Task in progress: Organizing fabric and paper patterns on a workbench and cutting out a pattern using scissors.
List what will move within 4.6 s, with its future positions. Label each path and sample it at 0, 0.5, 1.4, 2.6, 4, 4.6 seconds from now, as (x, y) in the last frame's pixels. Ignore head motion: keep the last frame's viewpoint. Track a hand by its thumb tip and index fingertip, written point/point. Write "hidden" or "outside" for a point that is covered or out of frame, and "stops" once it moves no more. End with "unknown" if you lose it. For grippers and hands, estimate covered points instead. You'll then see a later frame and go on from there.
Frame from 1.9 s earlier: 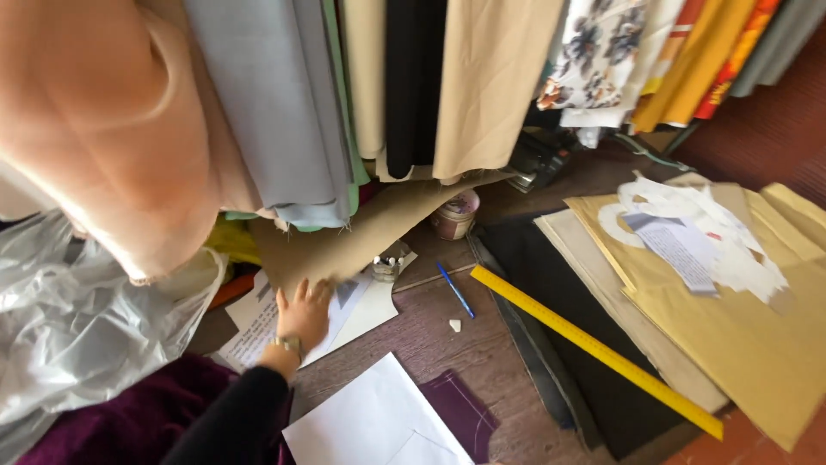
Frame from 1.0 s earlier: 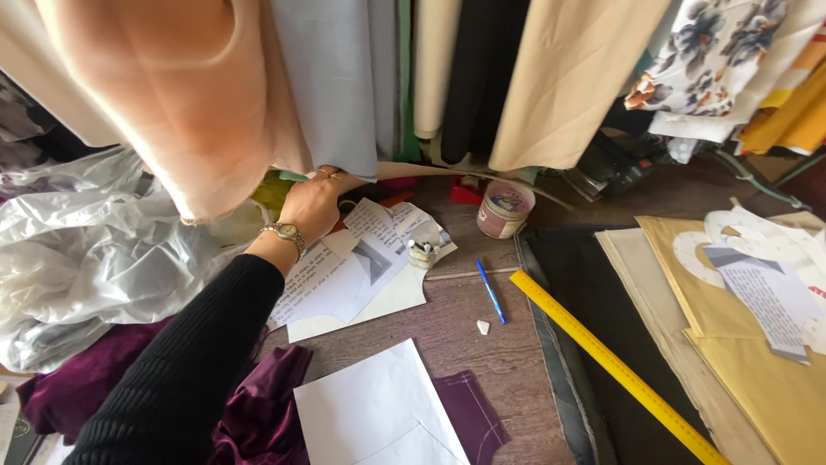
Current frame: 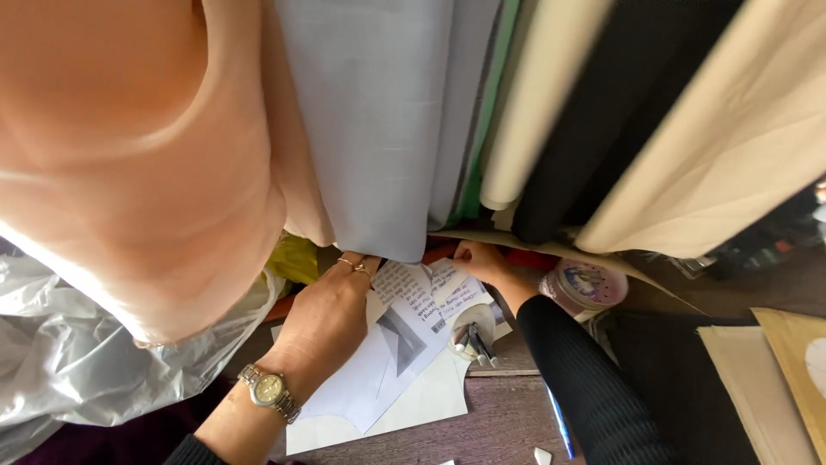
curved brown kraft paper sheet: (497, 239) (497, 236) (492, 236) (495, 240) (452, 293) (452, 293)
large green-handled scissors: hidden hidden hidden (505, 300) outside outside
left hand: (363, 280)/(372, 281) (366, 282)/(375, 277) (364, 281)/(383, 265) (378, 320)/(400, 285) unknown
right hand: (450, 264)/(454, 261) (443, 255)/(450, 256) (437, 279)/(436, 266) (531, 318)/(521, 290) outside outside

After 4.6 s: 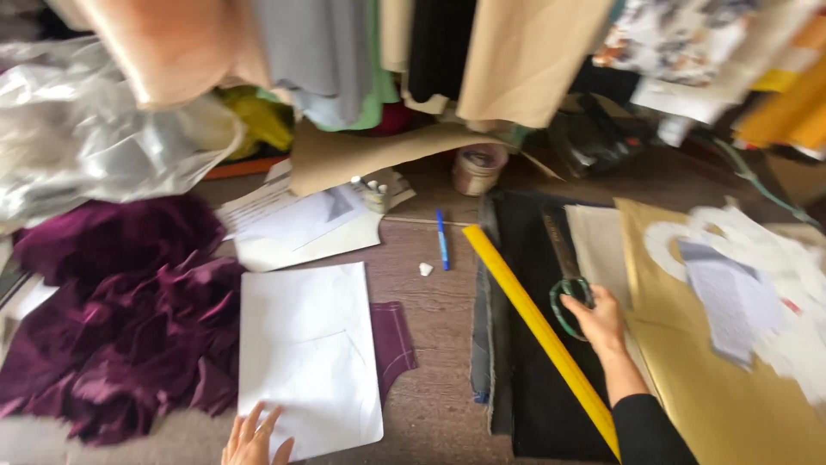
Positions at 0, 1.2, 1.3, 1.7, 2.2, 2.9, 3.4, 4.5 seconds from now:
large green-handled scissors: (567, 278) (567, 277) (559, 271) (547, 277) (547, 277) (547, 277) (547, 277) (555, 272)
white paper sheet with drawn pattern: (310, 358) (310, 358) (310, 358) (310, 358) (345, 362) (319, 354) (286, 320) (237, 352)
left hand: (291, 443)/(278, 407) (285, 438)/(285, 408) (285, 439)/(285, 407) (276, 443)/(269, 408) (215, 431)/(221, 419) (226, 407)/(229, 416) (218, 387)/(219, 384) (236, 439)/(243, 429)
right hand: (563, 299)/(579, 292) (553, 324)/(564, 294) (560, 316)/(568, 288) (458, 343)/(453, 336) (373, 412)/(367, 410) (397, 417)/(394, 406) (481, 392)/(476, 387) (577, 320)/(583, 299)

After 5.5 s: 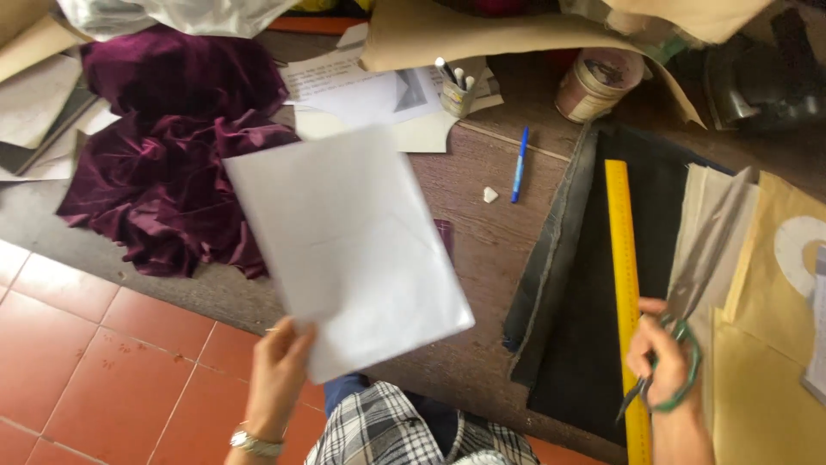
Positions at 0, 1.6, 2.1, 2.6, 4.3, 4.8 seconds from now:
large green-handled scissors: (684, 304) hidden hidden hidden (641, 380) (734, 464)
long yellow ruler: (627, 310) hidden hidden hidden (623, 289) (703, 329)
left hand: (314, 330)/(322, 326) (313, 217)/(307, 186) (307, 217)/(298, 188) (308, 210)/(306, 180) unknown

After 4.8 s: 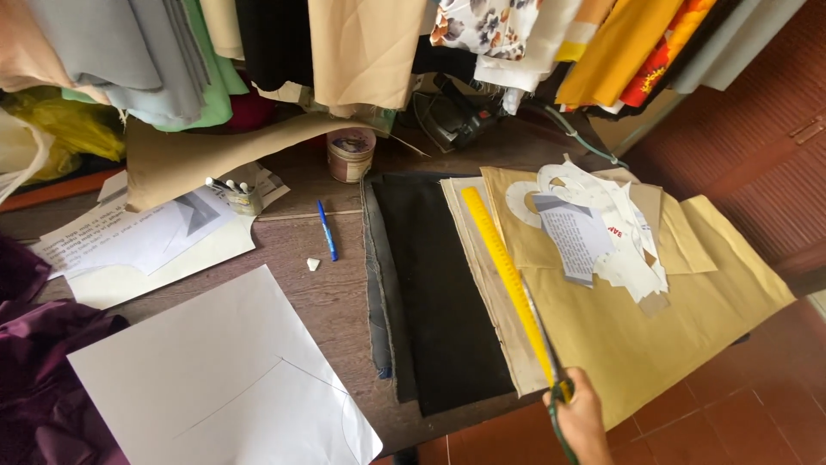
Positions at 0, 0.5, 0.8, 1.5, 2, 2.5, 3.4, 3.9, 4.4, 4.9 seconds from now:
large green-handled scissors: (552, 366) (580, 279) (566, 249) (520, 291) (538, 299) (566, 329) (576, 328) (569, 330) (570, 336) (570, 340)
white paper sheet with drawn pattern: hidden (307, 360) (372, 357) (357, 386) (403, 331) (405, 291) (423, 280) stops
long yellow ruler: (512, 287) (528, 230) (521, 220) (541, 236) stops
right hand: (546, 396)/(554, 384) (578, 300)/(584, 288) (560, 266)/(564, 264) (518, 310)/(520, 308) (530, 314)/(534, 313) (572, 335)/(578, 339) (593, 339)/(572, 340) (582, 333)/(576, 351) unknown

